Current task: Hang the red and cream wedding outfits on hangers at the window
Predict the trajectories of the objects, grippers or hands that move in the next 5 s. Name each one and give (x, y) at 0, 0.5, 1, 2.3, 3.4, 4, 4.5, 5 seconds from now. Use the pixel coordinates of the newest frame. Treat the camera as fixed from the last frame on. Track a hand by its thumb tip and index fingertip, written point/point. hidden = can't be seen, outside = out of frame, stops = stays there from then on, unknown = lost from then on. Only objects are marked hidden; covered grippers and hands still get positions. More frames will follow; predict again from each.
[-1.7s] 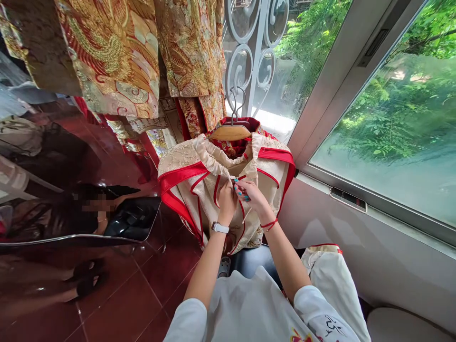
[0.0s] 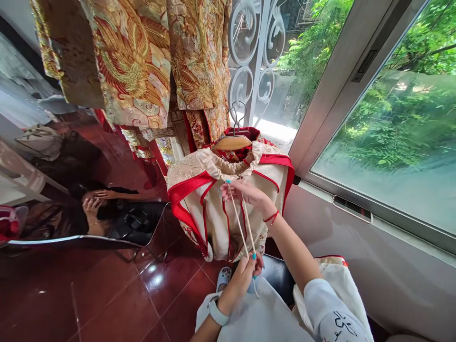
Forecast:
cream skirt with red trim and drawstring: (228, 204) (229, 205) (230, 205) (223, 195) (228, 202) stops
left hand: (256, 252)/(260, 267) (228, 280)/(227, 302) (236, 189)/(237, 193) (240, 205)/(233, 219) (243, 215)/(237, 219) (232, 185)/(228, 197) (242, 188)/(235, 197) (231, 188)/(232, 196)
right hand: (224, 183)/(224, 191) (214, 171)/(221, 172) (214, 172)/(224, 176) (276, 170)/(271, 161) (222, 170)/(230, 168) (235, 175)/(234, 180) (231, 174)/(225, 176) (234, 180)/(224, 174)

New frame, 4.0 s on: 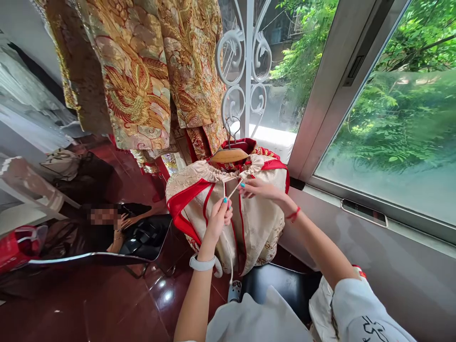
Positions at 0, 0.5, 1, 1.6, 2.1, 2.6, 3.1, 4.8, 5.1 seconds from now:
left hand: (231, 198)/(229, 209) (243, 199)/(237, 208) (231, 200)/(233, 207) (162, 278)/(156, 290) (234, 181)/(237, 175) (242, 176)/(240, 174) (115, 257)/(99, 265) (191, 162)/(187, 169) (176, 165)/(178, 169)
right hand: (236, 186)/(235, 191) (231, 186)/(226, 188) (235, 191)/(225, 186) (244, 187)/(240, 193) (240, 182)/(235, 185) (240, 186)/(235, 187) (253, 196)/(240, 193) (271, 154)/(269, 157) (274, 161)/(270, 159)

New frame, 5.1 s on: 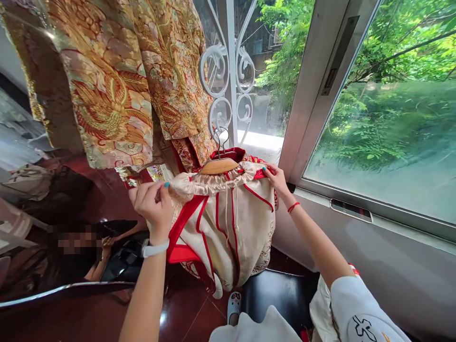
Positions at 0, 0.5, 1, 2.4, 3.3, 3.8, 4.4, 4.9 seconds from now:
left hand: (162, 181)/(166, 184) (181, 190)/(180, 186) (182, 189)/(181, 186) (239, 234)/(241, 249) (196, 219)/(194, 233) (217, 221)/(215, 215) (213, 195)/(208, 206) (220, 200)/(222, 185)
right hand: (264, 168)/(261, 165) (276, 174)/(268, 172) (283, 193)/(276, 180) (213, 190)/(219, 196) (237, 193)/(240, 202) (242, 192)/(240, 194) (247, 185)/(241, 182) (240, 177)/(236, 179)

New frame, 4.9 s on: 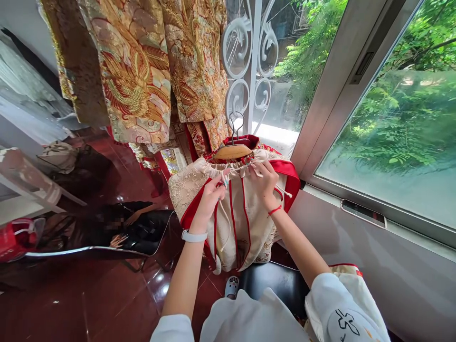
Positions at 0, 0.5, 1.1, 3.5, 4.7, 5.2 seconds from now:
cream skirt with red trim and drawstring: (234, 211) (234, 212) (233, 214) (224, 210) (227, 203) (227, 203)
cream jacket with gold embroidery: (346, 283) (346, 283) (346, 283) (346, 283) (340, 325) (311, 302)
left hand: (230, 186)/(232, 172) (232, 182)/(241, 174) (220, 181)/(224, 182) unknown
right hand: (251, 165)/(246, 167) (233, 181)/(234, 187) (259, 165)/(256, 172) (277, 169)/(274, 171) (367, 310)/(365, 313) unknown

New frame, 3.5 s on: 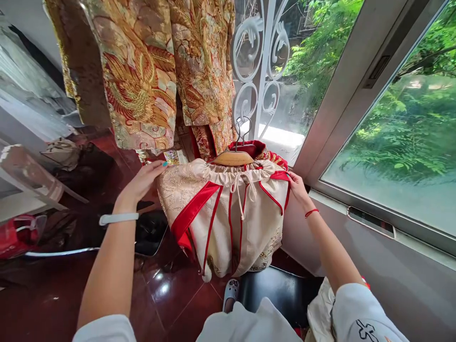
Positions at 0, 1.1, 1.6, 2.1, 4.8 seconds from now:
cream jacket with gold embroidery: (321, 309) (345, 338) (314, 314) (272, 281) hidden
right hand: (283, 175)/(280, 176) (374, 324)/(371, 327) unknown

